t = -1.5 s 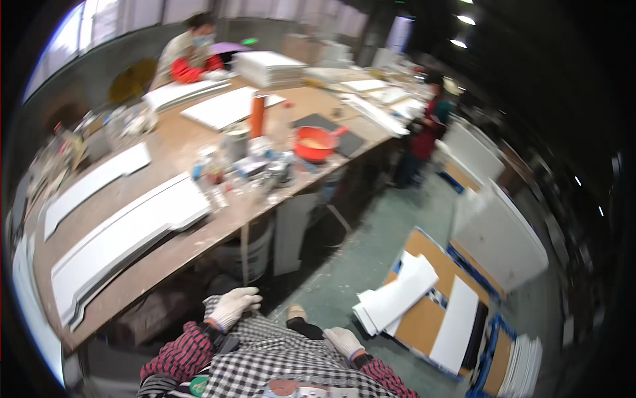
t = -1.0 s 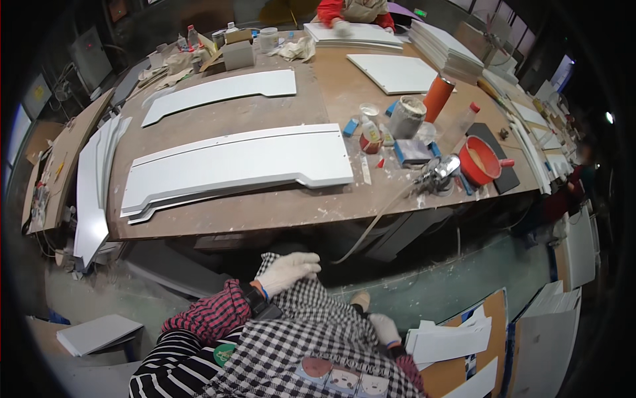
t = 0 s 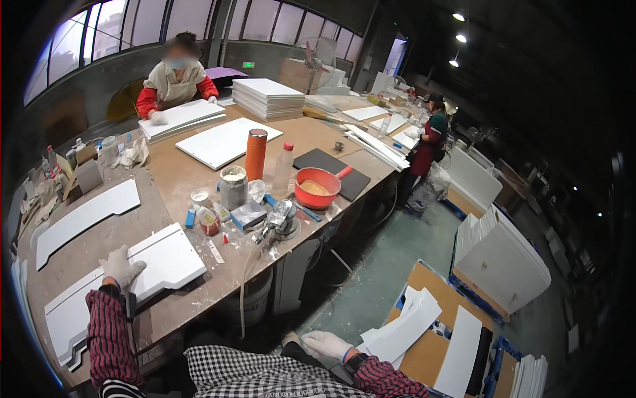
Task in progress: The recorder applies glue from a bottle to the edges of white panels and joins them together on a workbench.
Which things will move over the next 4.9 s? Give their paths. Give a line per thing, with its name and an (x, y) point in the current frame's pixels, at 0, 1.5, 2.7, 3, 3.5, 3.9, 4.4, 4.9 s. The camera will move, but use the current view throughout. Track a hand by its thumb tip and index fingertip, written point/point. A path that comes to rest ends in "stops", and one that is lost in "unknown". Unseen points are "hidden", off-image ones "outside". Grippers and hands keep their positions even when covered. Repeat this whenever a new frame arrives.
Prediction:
long white grooved panel: (129, 279) (146, 332) (144, 340) (142, 348) (147, 346) (144, 342) (145, 340) (140, 310)
left hand: (143, 271)/(128, 261) (140, 353)/(148, 351) (142, 363)/(141, 349) (139, 369)/(137, 349) (142, 369)/(141, 348) (148, 365)/(142, 344) (156, 359)/(158, 338) (168, 342)/(162, 326)
right hand: (304, 341)/(304, 348) (217, 319)/(210, 324) (243, 319)/(237, 306) (248, 327)/(244, 315) (254, 324)/(249, 312) (267, 316)/(253, 316) (282, 351)/(279, 341) (291, 331)/(284, 322)

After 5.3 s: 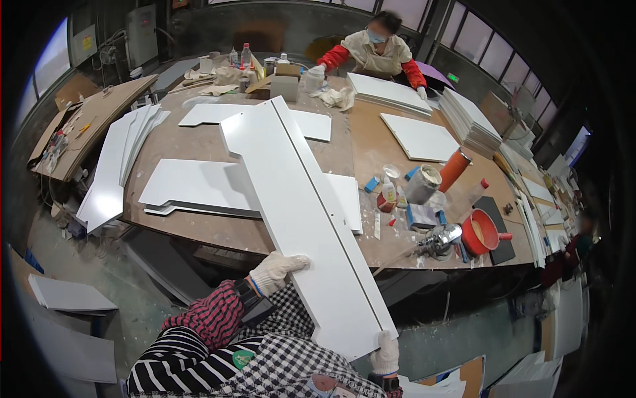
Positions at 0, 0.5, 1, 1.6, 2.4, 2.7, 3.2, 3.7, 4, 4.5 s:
long white grooved panel: (308, 221) (314, 193) (296, 196) (314, 203) (358, 203) (304, 203) (298, 222) (306, 226) (303, 226) (293, 218)
left hand: (305, 260)/(309, 258) (298, 223)/(303, 218) (280, 201)/(284, 202) (290, 223)/(298, 215) (282, 287)/(280, 278) (253, 259)/(250, 258) (255, 258)/(246, 267) (259, 265)/(243, 273) (262, 244)/(249, 255) (288, 195)/(285, 172)
right hand: (386, 331)/(380, 319) (344, 315)/(342, 307) (298, 300)/(294, 301) (356, 225)/(344, 235) (380, 219)/(371, 220) (304, 241)/(303, 236) (292, 269)/(287, 269) (354, 251)/(350, 259) (308, 264)/(309, 279) (298, 252)/(300, 266)

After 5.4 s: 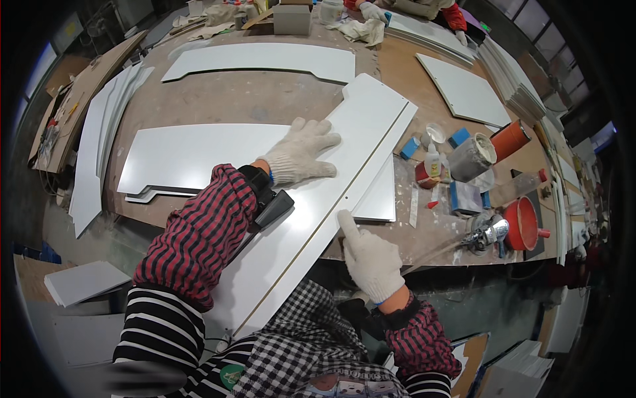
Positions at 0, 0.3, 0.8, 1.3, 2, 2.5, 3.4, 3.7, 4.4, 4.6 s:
left hand: (332, 172)/(333, 144) (333, 171)/(334, 143) (334, 170)/(333, 144) (327, 171)/(329, 144) (284, 203)/(276, 189) (236, 346)/(245, 308) (209, 292)/(241, 270) (178, 273)/(165, 219) (306, 164)/(289, 143) (307, 164)/(290, 147)
right hand: (349, 244)/(345, 214) (341, 264)/(339, 235) (349, 241)/(353, 209) (339, 250)/(339, 222) (348, 242)/(346, 232) (334, 293)/(322, 277) (261, 346)/(236, 307) (300, 316)/(282, 313) (324, 233)/(320, 240) (349, 218)/(334, 229)

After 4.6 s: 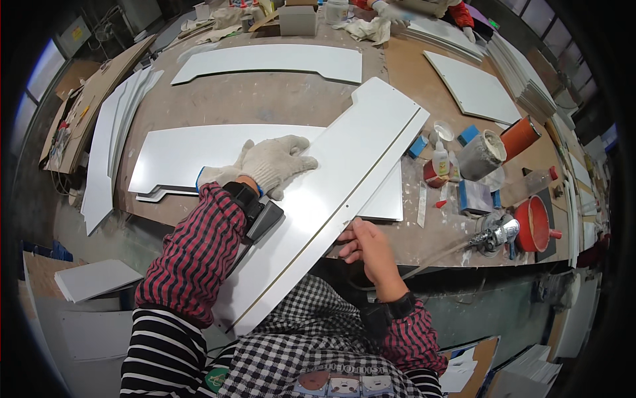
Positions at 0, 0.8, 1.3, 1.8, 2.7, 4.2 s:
small glue bottle: (440, 162) (440, 162) (440, 162) (440, 162) (469, 168) hidden
right hand: (356, 218)/(342, 229) (353, 224)/(343, 231) (376, 213)/(372, 218) (434, 162)/(445, 150) (464, 162)/(477, 165) (444, 164)/(446, 166)

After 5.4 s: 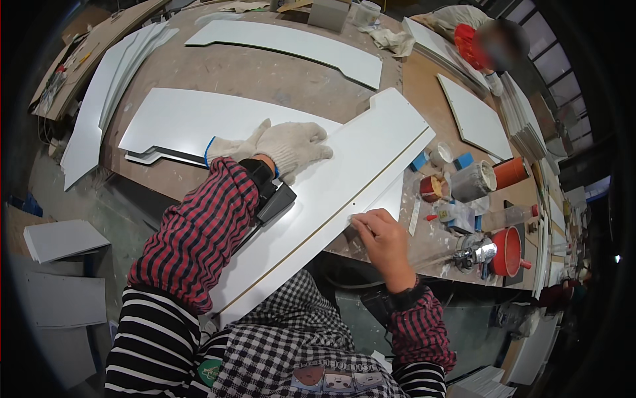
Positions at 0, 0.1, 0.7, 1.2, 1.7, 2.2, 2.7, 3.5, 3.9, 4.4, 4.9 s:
small dark scraper blade: hidden hidden (352, 219) (362, 215) (441, 182) (369, 212) (358, 218) (362, 218) (362, 218) (368, 215) (369, 217)
right hand: (356, 222)/(357, 218) (355, 223)/(356, 217) (356, 223)/(356, 218) (369, 216)/(369, 213) (446, 181)/(447, 181) (379, 221)/(376, 209) (360, 234)/(350, 221) (363, 234)/(355, 220) (363, 236)/(354, 220) (365, 226)/(355, 210) (365, 229)/(355, 213)

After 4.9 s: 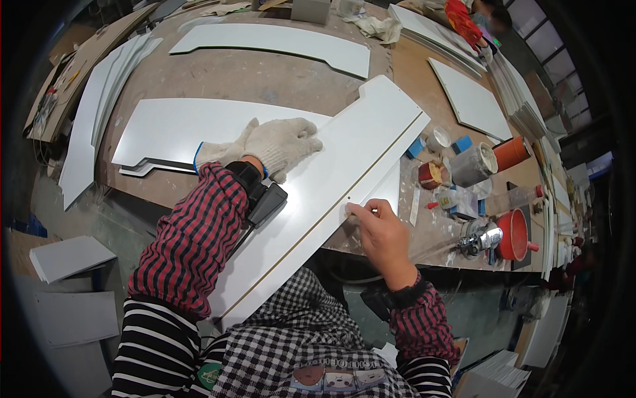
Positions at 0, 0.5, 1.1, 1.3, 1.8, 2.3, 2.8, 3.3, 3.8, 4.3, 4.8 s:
small dark scraper blade: (368, 210) (356, 211) (356, 232) (353, 234) (356, 215) (353, 214) (355, 211) (364, 212) (354, 211) stops
right hand: (364, 223)/(352, 207) (362, 231)/(348, 214) (365, 236)/(361, 220) (362, 234)/(358, 217) (356, 232)/(349, 215) (352, 232)/(343, 215) (355, 227)/(344, 212) (363, 227)/(358, 210) (354, 228)/(343, 213) (355, 226)/(344, 212) (357, 230)/(349, 212)

